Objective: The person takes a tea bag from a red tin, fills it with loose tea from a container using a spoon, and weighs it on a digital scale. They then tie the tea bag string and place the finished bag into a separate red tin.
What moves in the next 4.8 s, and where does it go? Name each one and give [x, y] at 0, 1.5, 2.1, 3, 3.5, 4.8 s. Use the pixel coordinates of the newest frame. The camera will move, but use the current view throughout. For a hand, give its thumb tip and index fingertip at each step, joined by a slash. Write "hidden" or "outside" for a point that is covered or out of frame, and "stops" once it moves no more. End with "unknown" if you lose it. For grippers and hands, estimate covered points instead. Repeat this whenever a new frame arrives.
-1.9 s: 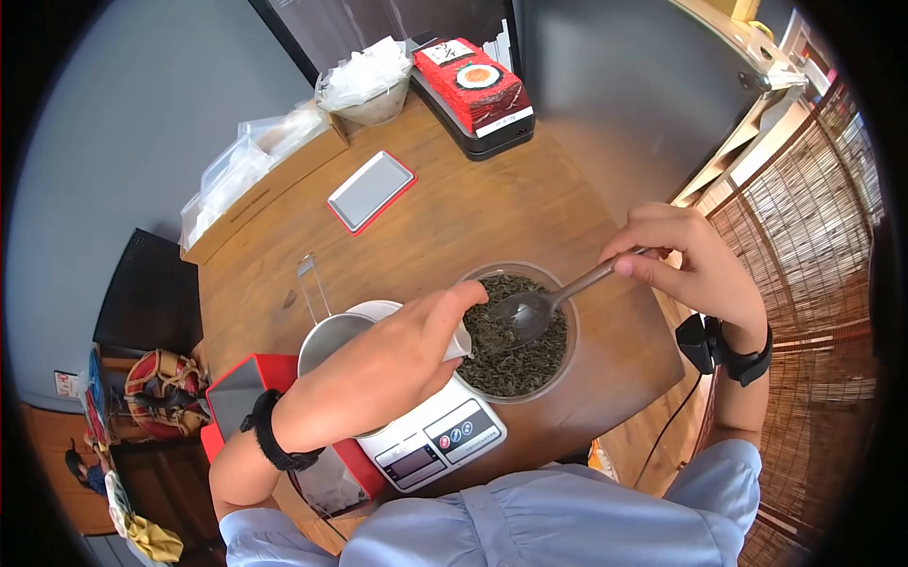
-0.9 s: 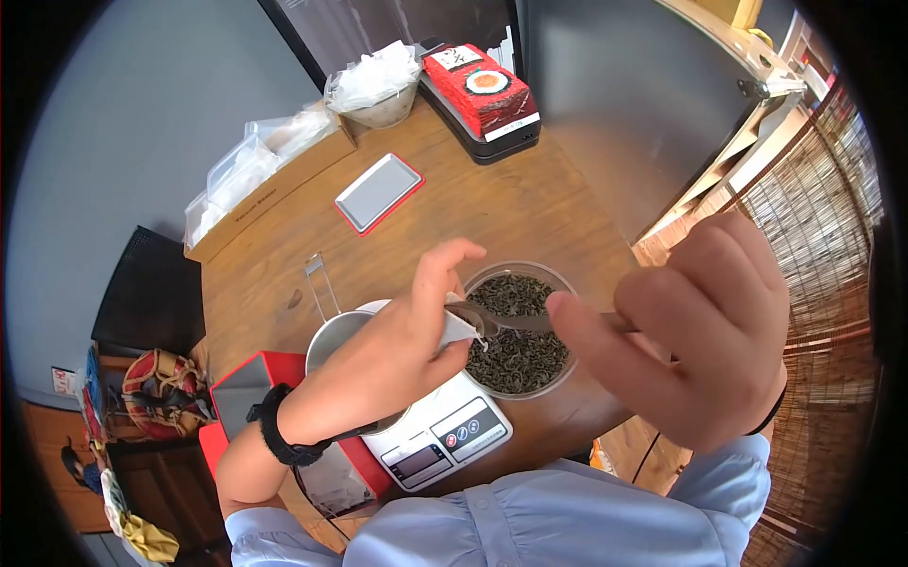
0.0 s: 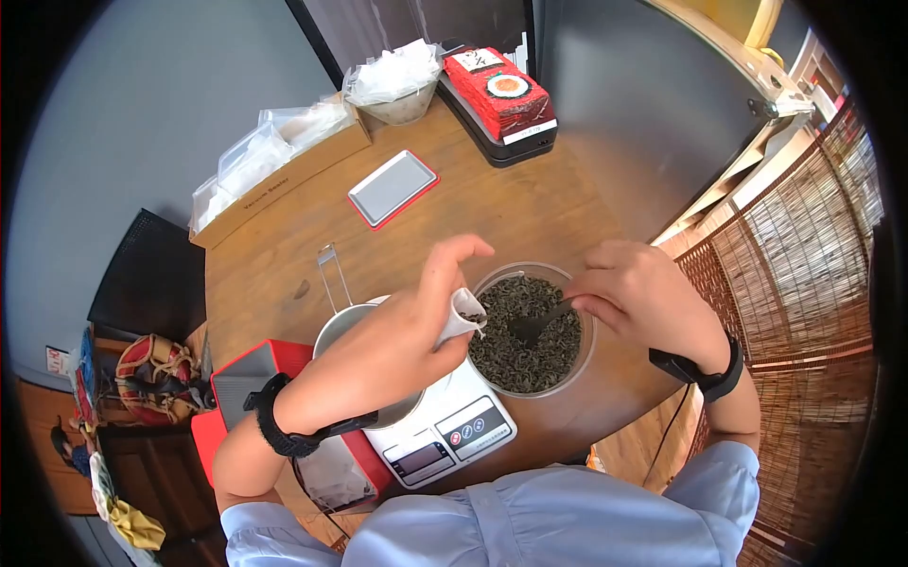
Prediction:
metal spoon: [559, 310] [562, 307] [583, 287] hidden hidden [591, 328]
white drawstring tea bag: [461, 315] [471, 318] [472, 314] [475, 363] [419, 406] [371, 378]
left hand: [456, 339]/[475, 248] [470, 345]/[482, 245] [472, 345]/[479, 233] [478, 417]/[513, 285] [429, 482]/[416, 319] [286, 412]/[284, 409]
right hand: [583, 308]/[577, 291] [628, 344]/[627, 280] [657, 323]/[665, 263] [543, 353]/[538, 320] [448, 457]/[439, 440] [380, 419]/[394, 407]

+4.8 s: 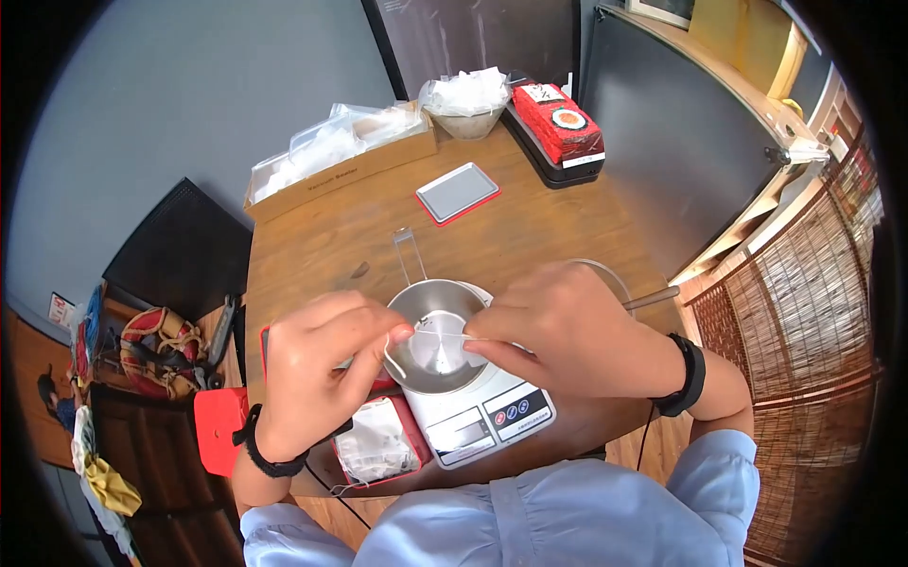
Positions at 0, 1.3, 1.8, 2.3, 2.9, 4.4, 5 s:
white drawstring tea bag: [438, 344] [318, 346] stops
white drawstring tea bag: hidden hidden hidden hidden hidden [510, 357] [508, 396]
left hand: [399, 332]/[400, 327] [252, 369]/[277, 351] [345, 461]/[362, 446] [337, 456]/[351, 439] [349, 461]/[356, 448] [503, 349]/[503, 326] [505, 423]/[534, 365]
right hand: [480, 352]/[494, 342] [567, 327]/[558, 302] [551, 335]/[529, 301] [550, 334]/[529, 303] [550, 333]/[529, 301] [537, 388]/[531, 378] [549, 390]/[536, 371]

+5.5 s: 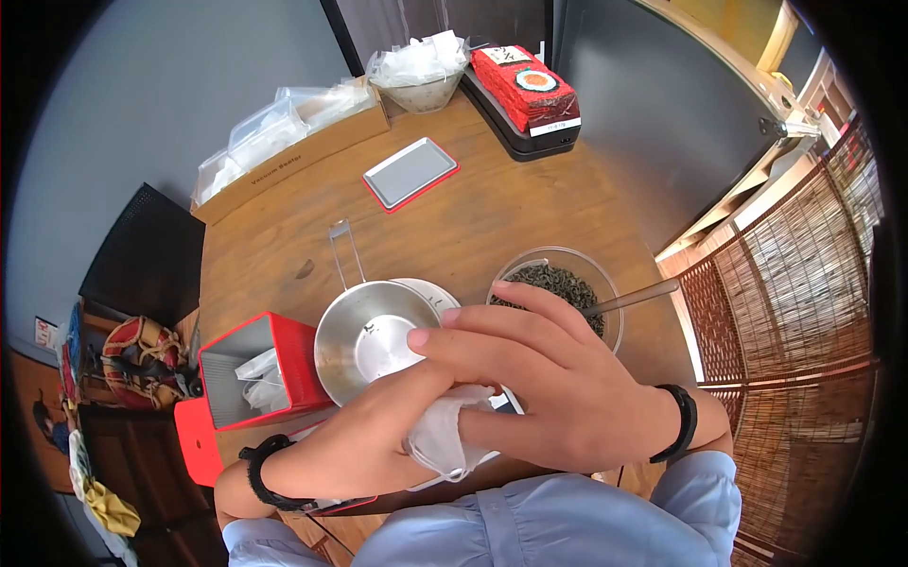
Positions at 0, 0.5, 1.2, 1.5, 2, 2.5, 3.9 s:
metal spoon: [613, 303] [613, 303] [592, 313] [588, 315] [635, 284] [616, 294] [596, 303]
white drawstring tea bag: [447, 431] [436, 404] [440, 362] [454, 360] [494, 331] [506, 330] [453, 394]
left hand: [473, 457]/[486, 382] [438, 425]/[459, 368] [435, 379]/[447, 332] [448, 377]/[457, 327] [515, 358]/[499, 313] [533, 359]/[521, 290] [464, 423]/[471, 277]
right hand: [472, 417]/[439, 382] [495, 418]/[488, 394] [607, 310]/[617, 299] [598, 306]/[608, 299] [658, 267]/[669, 261] [624, 284]/[646, 262] [529, 357]/[510, 306]

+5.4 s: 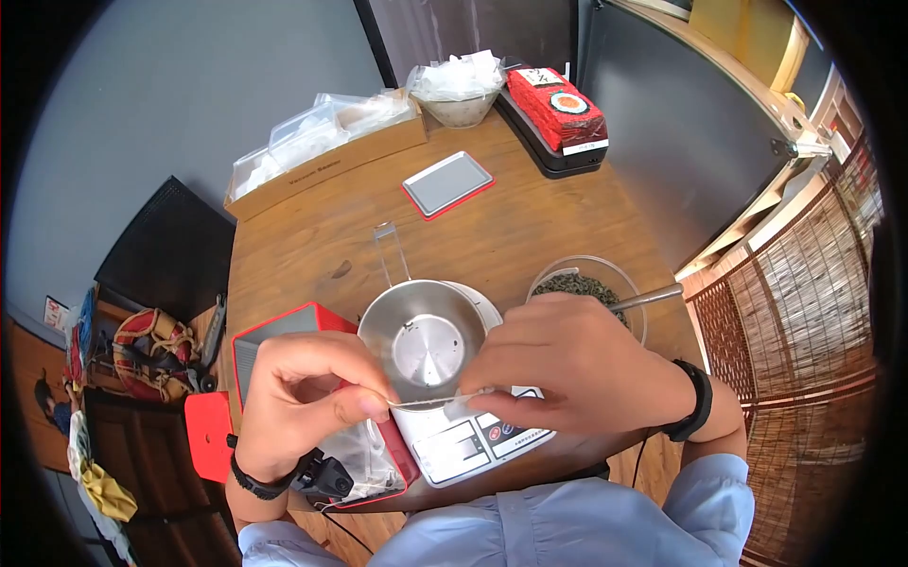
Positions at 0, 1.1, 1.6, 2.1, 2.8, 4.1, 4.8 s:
white drawstring tea bag: [451, 408] [424, 364] [314, 324] [297, 366] stops
left hand: [385, 407]/[386, 395] [411, 400]/[417, 384] [282, 359]/[282, 348] [320, 472]/[331, 452] [304, 468]/[321, 447] [502, 382]/[503, 330] [531, 416]/[533, 387]
right hand: [477, 403]/[486, 389] [543, 343]/[523, 300] [547, 344]/[524, 303] [548, 344]/[525, 303] [549, 341]/[525, 303] [554, 353]/[515, 329] [552, 379]/[534, 369]

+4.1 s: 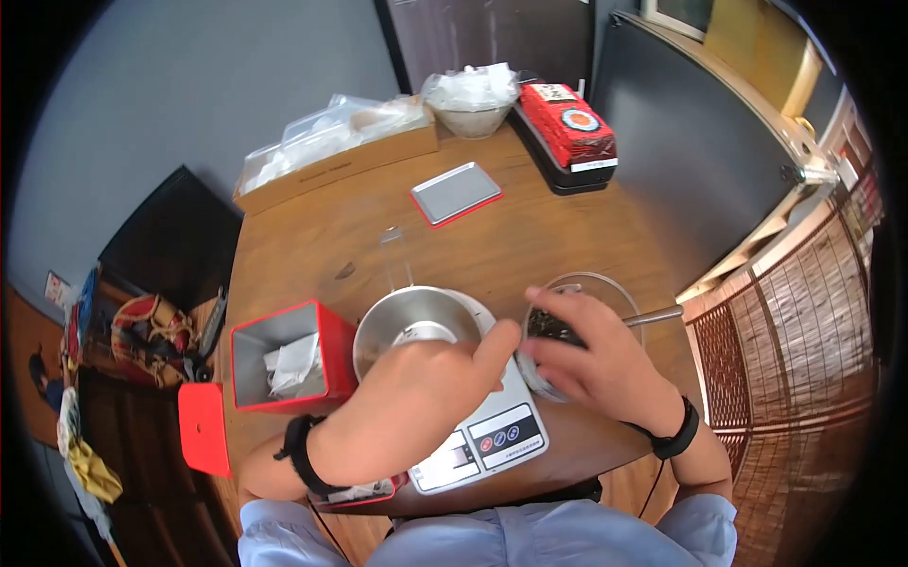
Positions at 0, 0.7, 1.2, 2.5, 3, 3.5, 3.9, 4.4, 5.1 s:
metal spoon: [631, 320] [631, 320] [631, 320] [631, 320] [631, 320] [631, 320] [611, 325] [617, 326] [653, 313]
white drawstring tea bag: hidden [522, 373] [516, 382] [515, 430] [510, 416] [515, 407] [496, 369] [486, 357] [489, 335]
left hand: [496, 392]/[500, 341] [523, 427]/[527, 399] [503, 427]/[511, 411] [504, 448]/[544, 378] [492, 446]/[523, 376] [478, 425]/[516, 376] [473, 390]/[501, 329] [467, 382]/[495, 318] [489, 365]/[494, 306]
right hand: [551, 367]/[513, 341] [547, 393]/[529, 382] [547, 404]/[530, 402] [561, 431]/[561, 420] [554, 418]/[546, 408] [562, 410]/[558, 399] [629, 319]/[636, 291] [642, 330]/[646, 316] [676, 311]/[677, 301]

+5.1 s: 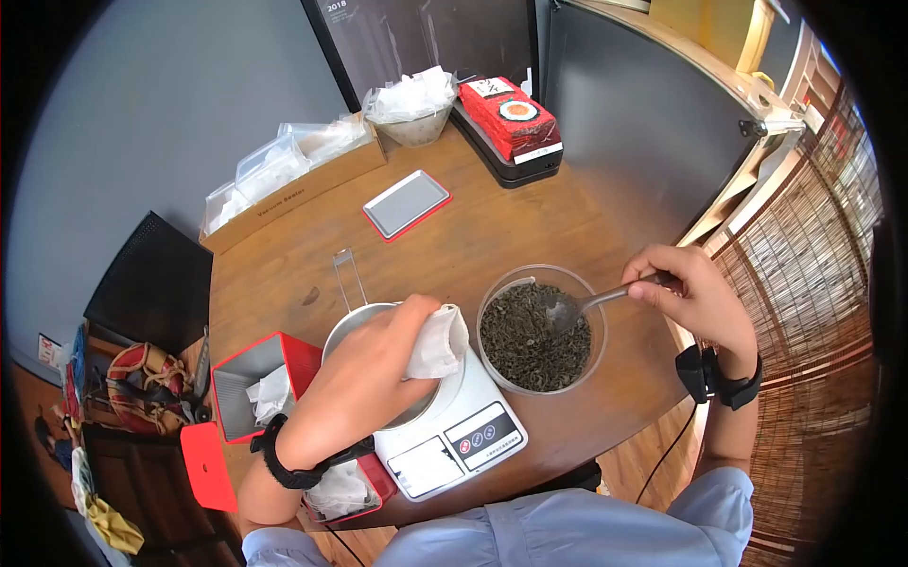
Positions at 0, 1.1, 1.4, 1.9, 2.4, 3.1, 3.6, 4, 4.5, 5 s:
metal spoon: [606, 296] [581, 277] [589, 281] [592, 290] stops
white drawstring tea bag: [437, 343] [487, 315] [461, 315] [475, 359] [450, 389] [415, 420] [384, 370] [367, 390] [274, 378] [284, 384]
left hand: [442, 372]/[437, 314] [495, 355]/[480, 272] [462, 359]/[445, 281] [458, 400]/[456, 332] [422, 404]/[424, 382] [370, 414]/[368, 407] [317, 388]/[311, 375] [334, 422]/[347, 401] [237, 394]/[231, 368] [314, 505]/[326, 480]
right hand: [632, 290]/[632, 280] [635, 284]/[641, 247] [624, 270]/[631, 251] [470, 381]/[479, 343] [458, 388]/[452, 376] [422, 432]/[428, 415] [464, 366]/[432, 311] [496, 362]/[473, 318] [500, 359]/[473, 319] [505, 354]/[475, 317]

